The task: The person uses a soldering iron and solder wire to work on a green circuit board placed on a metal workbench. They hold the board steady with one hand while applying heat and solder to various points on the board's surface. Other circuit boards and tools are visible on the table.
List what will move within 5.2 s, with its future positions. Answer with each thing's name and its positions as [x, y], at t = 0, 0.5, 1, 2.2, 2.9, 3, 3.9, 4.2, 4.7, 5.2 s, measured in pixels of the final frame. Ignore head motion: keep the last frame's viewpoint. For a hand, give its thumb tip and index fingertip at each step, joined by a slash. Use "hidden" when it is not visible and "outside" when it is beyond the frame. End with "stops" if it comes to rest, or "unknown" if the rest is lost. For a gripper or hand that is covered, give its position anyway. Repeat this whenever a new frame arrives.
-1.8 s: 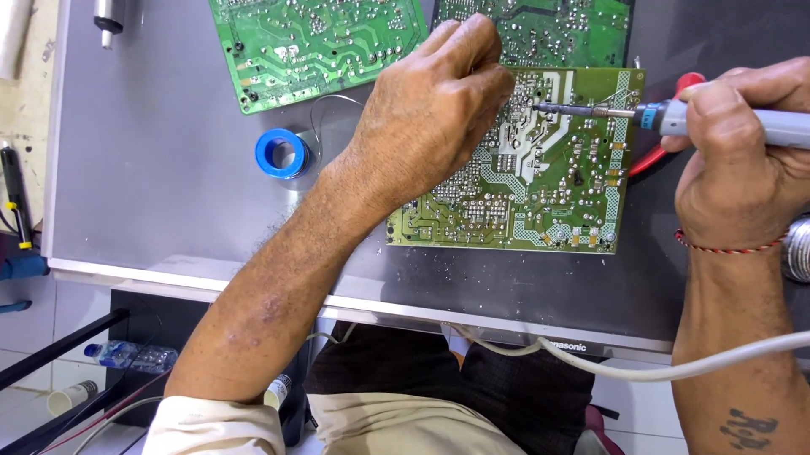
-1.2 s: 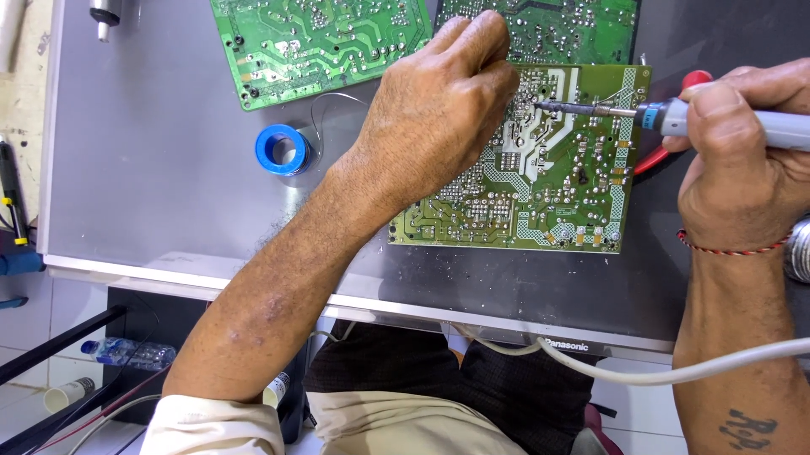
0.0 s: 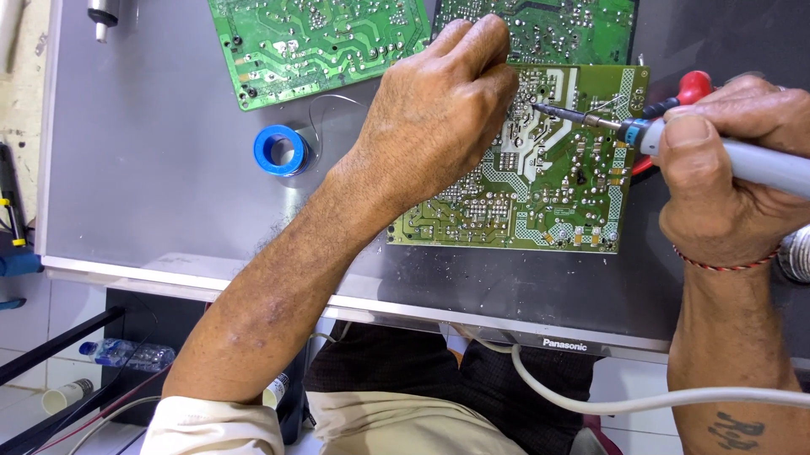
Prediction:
grey soldering iron: [652, 136] [647, 140] [647, 140] [641, 145] [642, 144] [642, 143] [674, 120] [696, 108] [685, 109] [678, 110]
left hand: [507, 79]/[483, 97] [506, 76]/[479, 101] [510, 77]/[481, 99] [511, 78]/[481, 100] [507, 77]/[481, 104] [509, 79]/[483, 103] [499, 76]/[480, 100] [492, 77]/[480, 96] [489, 76]/[477, 99] [499, 72]/[481, 98]
right hand: [685, 115]/[694, 125] [677, 120]/[687, 129] [678, 121]/[691, 129] [665, 131]/[676, 133] [668, 126]/[681, 131] [668, 126]/[679, 132] [717, 93]/[733, 104] [736, 83]/[729, 96] [726, 81]/[725, 97] [719, 77]/[729, 93]

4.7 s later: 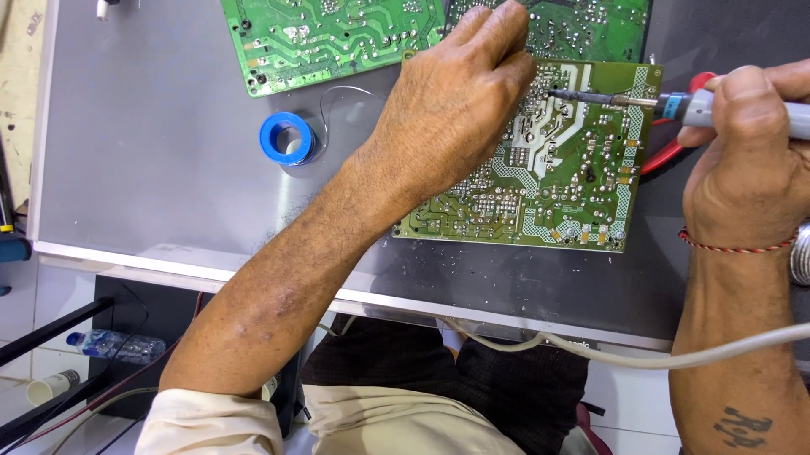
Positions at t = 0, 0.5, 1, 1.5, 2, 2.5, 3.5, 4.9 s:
grey soldering iron: [699, 109] [692, 109] [683, 117] [676, 124] [677, 122] [721, 110] [721, 49] [717, 55]
left hand: [506, 68]/[494, 91] [516, 64]/[497, 90] [516, 62]/[494, 91] [528, 66]/[504, 89] [527, 65]/[500, 94] [500, 57]/[495, 79] [512, 63]/[516, 67] [523, 54]/[519, 68]
right hand: [742, 82]/[739, 98] [736, 77]/[745, 94] [727, 88]/[719, 97] [712, 93]/[685, 136] [716, 93]/[706, 125] [776, 97]/[740, 114] outside/[758, 32] outside/[757, 36]

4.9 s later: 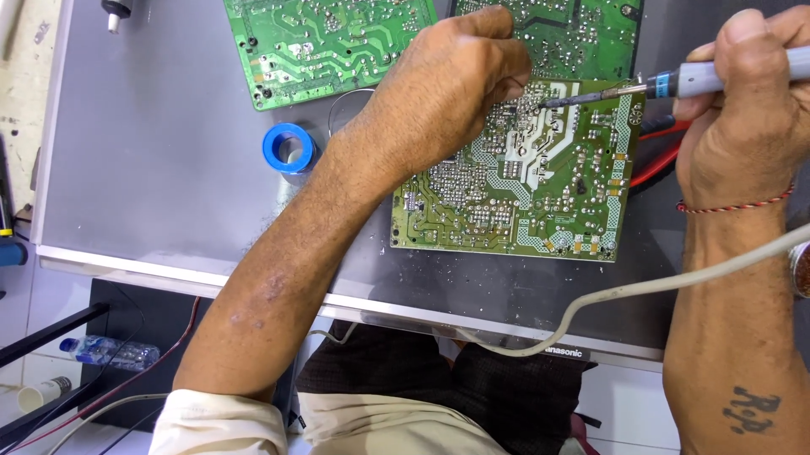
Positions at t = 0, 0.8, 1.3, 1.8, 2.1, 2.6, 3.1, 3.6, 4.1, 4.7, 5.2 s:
left hand: [516, 75]/[512, 88] [509, 77]/[511, 82] [510, 75]/[505, 87] [489, 75]/[504, 88] [506, 76]/[506, 89] [511, 73]/[507, 89] [498, 73]/[502, 91] [511, 72]/[500, 88] [512, 70]/[502, 87] [512, 73]/[506, 86] [503, 69]/[499, 85]
right hand: [743, 24]/[734, 62] [739, 27]/[725, 63] [732, 30]/[724, 62] [732, 31]/[721, 58] [735, 31]/[711, 63] [733, 36]/[706, 64] [732, 38]/[698, 66] [733, 38]/[706, 63] stops

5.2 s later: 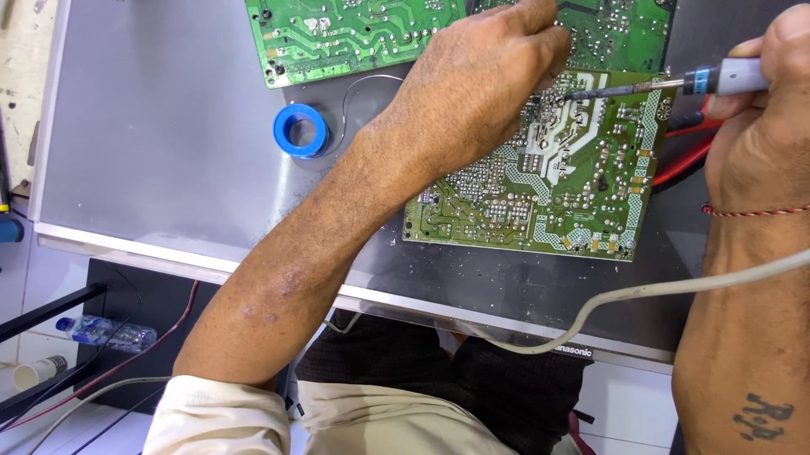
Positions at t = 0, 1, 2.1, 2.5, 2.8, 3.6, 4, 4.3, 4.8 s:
left hand: [533, 54]/[528, 71] [536, 70]/[532, 82] [530, 73]/[531, 83] [537, 75]/[531, 83] [535, 70]/[531, 84] [531, 76]/[527, 83] [534, 76]/[530, 83] [536, 78]/[532, 82] [526, 71]/[528, 85]
right hand: [780, 31]/[749, 56] [789, 37]/[744, 63] [778, 49]/[731, 65] [776, 50]/[732, 65] [778, 52]/[738, 58] [781, 42]/[736, 60] [776, 48]/[737, 60] [780, 48]/[741, 56] [781, 52]/[752, 55]

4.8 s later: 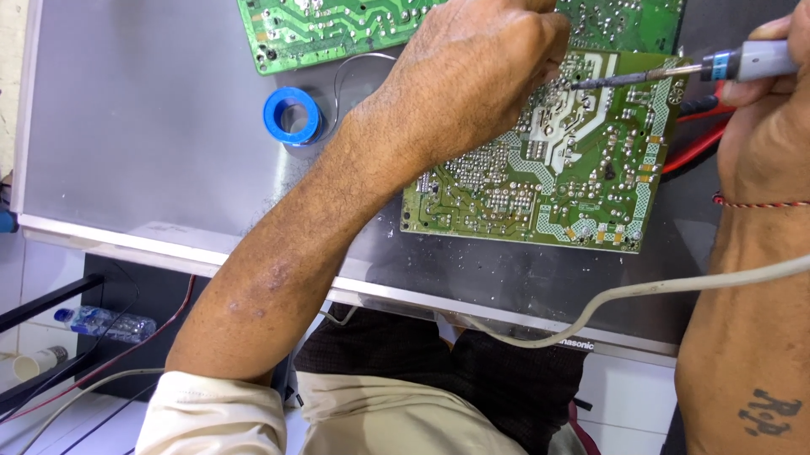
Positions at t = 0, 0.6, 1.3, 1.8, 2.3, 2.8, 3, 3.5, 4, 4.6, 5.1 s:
grey soldering iron: [758, 59] [752, 62] [752, 61] [749, 63] [753, 66] [751, 69] [748, 72] [746, 76] [738, 84] stops
left hand: [531, 52]/[532, 67] [537, 57]/[533, 70] [543, 56]/[533, 66] [540, 54]/[533, 70] [541, 54]/[533, 68] [542, 57]/[532, 67] [544, 52]/[529, 65] [542, 55]/[528, 66] [541, 48]/[526, 64] [541, 45]/[527, 65] [561, 47]/[535, 75]
right hand: [802, 31]/[770, 35] [798, 32]/[751, 40] [798, 27]/[754, 38] [796, 28]/[750, 44] [796, 33]/[760, 42] [787, 38]/[764, 46] [790, 35]/[757, 52] [791, 36]/[753, 55] [790, 47]/[752, 54] [792, 39]/[756, 50] [805, 14]/[789, 54]

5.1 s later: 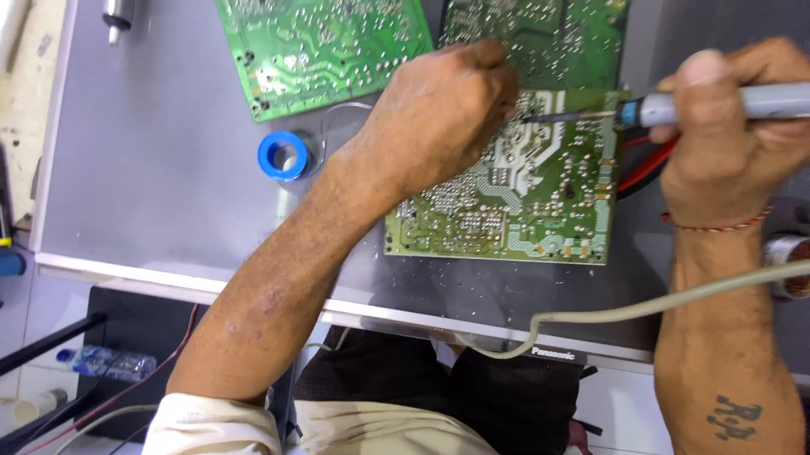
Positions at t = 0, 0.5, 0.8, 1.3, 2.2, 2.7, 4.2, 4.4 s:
grey soldering iron: [661, 110] [718, 109] [769, 99] [725, 88] [711, 109] [699, 110] stops
left hand: [509, 91]/[490, 114] [512, 96]/[505, 118] [516, 100]/[518, 118] [497, 75]/[494, 85] [512, 107]/[503, 110] [507, 106]/[506, 105] [502, 113]/[501, 109] [500, 114]/[500, 112]
right hand: [699, 59]/[697, 89] [704, 62]/[683, 104] [731, 57]/[693, 122] [690, 50]/[668, 105] [691, 64]/[670, 106] stops

